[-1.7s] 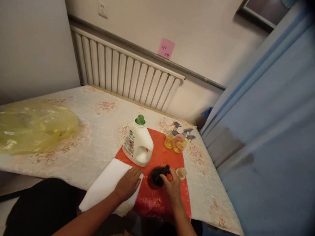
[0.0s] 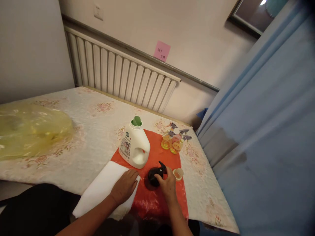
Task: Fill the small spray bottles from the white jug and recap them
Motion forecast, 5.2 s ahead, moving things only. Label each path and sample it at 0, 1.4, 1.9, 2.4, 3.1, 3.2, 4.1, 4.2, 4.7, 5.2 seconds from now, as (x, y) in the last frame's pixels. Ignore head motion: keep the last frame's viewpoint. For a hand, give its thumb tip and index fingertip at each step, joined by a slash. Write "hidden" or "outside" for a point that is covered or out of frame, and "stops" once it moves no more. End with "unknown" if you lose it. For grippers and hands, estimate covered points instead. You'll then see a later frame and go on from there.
dark green round bottle: (155, 176) (157, 170) (168, 151) stops
black pump head with white tube: (162, 168) (167, 158) (175, 144) stops
left hand: (136, 180)/(140, 175) (136, 180)/(140, 175) (135, 180)/(138, 173) (135, 180)/(138, 173) (136, 179)/(139, 174) (136, 179)/(139, 174) (146, 175)/(148, 168) (147, 175)/(149, 164) (143, 178)/(147, 162) (144, 178)/(148, 162)
right hand: (157, 174)/(161, 168) (156, 174)/(160, 162) (166, 151)/(170, 146) (168, 158)/(170, 155) unknown

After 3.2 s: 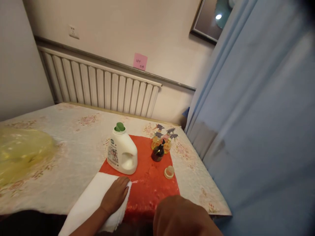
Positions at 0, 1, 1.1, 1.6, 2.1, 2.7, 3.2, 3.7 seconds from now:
left hand: (127, 186)/(130, 181) (136, 180)/(138, 173) (138, 179)/(138, 168) (135, 184)/(137, 167) stops

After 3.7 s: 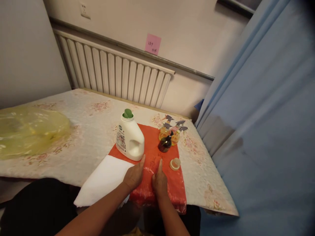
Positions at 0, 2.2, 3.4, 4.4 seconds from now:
dark green round bottle: (165, 144) (162, 142) (158, 149) (123, 170)
black pump head with white tube: (171, 134) (169, 135) (168, 139) (123, 153)
left hand: (140, 169)/(144, 156) (126, 172)/(133, 170) (122, 168)/(130, 166) (126, 164)/(135, 156)
right hand: (157, 175)/(163, 160) (162, 145)/(169, 140) (156, 150)/(166, 144) (122, 180)/(127, 158)

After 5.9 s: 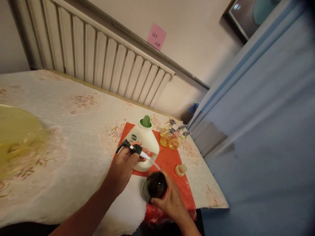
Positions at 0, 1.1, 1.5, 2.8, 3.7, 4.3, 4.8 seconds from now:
dark green round bottle: (155, 187) (160, 181) (172, 159) (161, 120) (162, 120) (161, 118) (160, 117)
black pump head with white tube: (137, 150) (131, 164) (129, 164) stops
left hand: (139, 151)/(140, 144) (130, 163)/(134, 160) (127, 163)/(131, 160) stops
right hand: (154, 200)/(159, 171) (159, 188)/(168, 172) (169, 166)/(175, 147) (166, 126)/(159, 110) (168, 124)/(158, 109) (169, 123)/(157, 109) (167, 122)/(155, 109)

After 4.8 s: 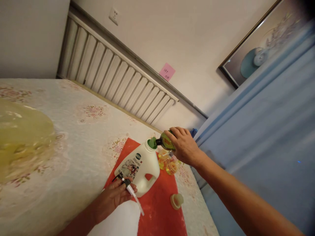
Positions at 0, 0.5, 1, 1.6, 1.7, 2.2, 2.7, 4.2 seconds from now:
dark green round bottle: (168, 140) (166, 140) (165, 139) (164, 139) (164, 139) (166, 146) (174, 173) (171, 230)
black pump head with white tube: (127, 184) (127, 184) (127, 184) (127, 184) (127, 184) (126, 186) (135, 184) (172, 206)
left hand: (126, 183)/(131, 180) (126, 183)/(131, 180) (126, 183)/(131, 180) (126, 182)/(131, 180) (126, 182)/(131, 180) (124, 185)/(130, 182) (137, 184)/(138, 180) (179, 220)/(172, 198)
right hand: (173, 146)/(164, 132) (173, 144)/(162, 133) (172, 145)/(159, 134) (169, 142)/(158, 134) (168, 142)/(158, 134) (171, 151)/(164, 135) (171, 184)/(175, 160) outside/(172, 204)

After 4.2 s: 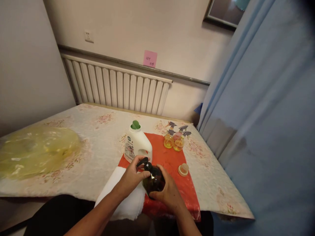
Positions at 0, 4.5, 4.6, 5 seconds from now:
dark green round bottle: (154, 182) (139, 127) stops
black pump head with white tube: (146, 165) (138, 120) stops
yellow spray bottle with grey trigger: (168, 140) (161, 148) stops
left hand: (151, 172)/(149, 160) (129, 175)/(128, 173) stops
right hand: (151, 194)/(155, 166) (158, 146)/(165, 142) stops

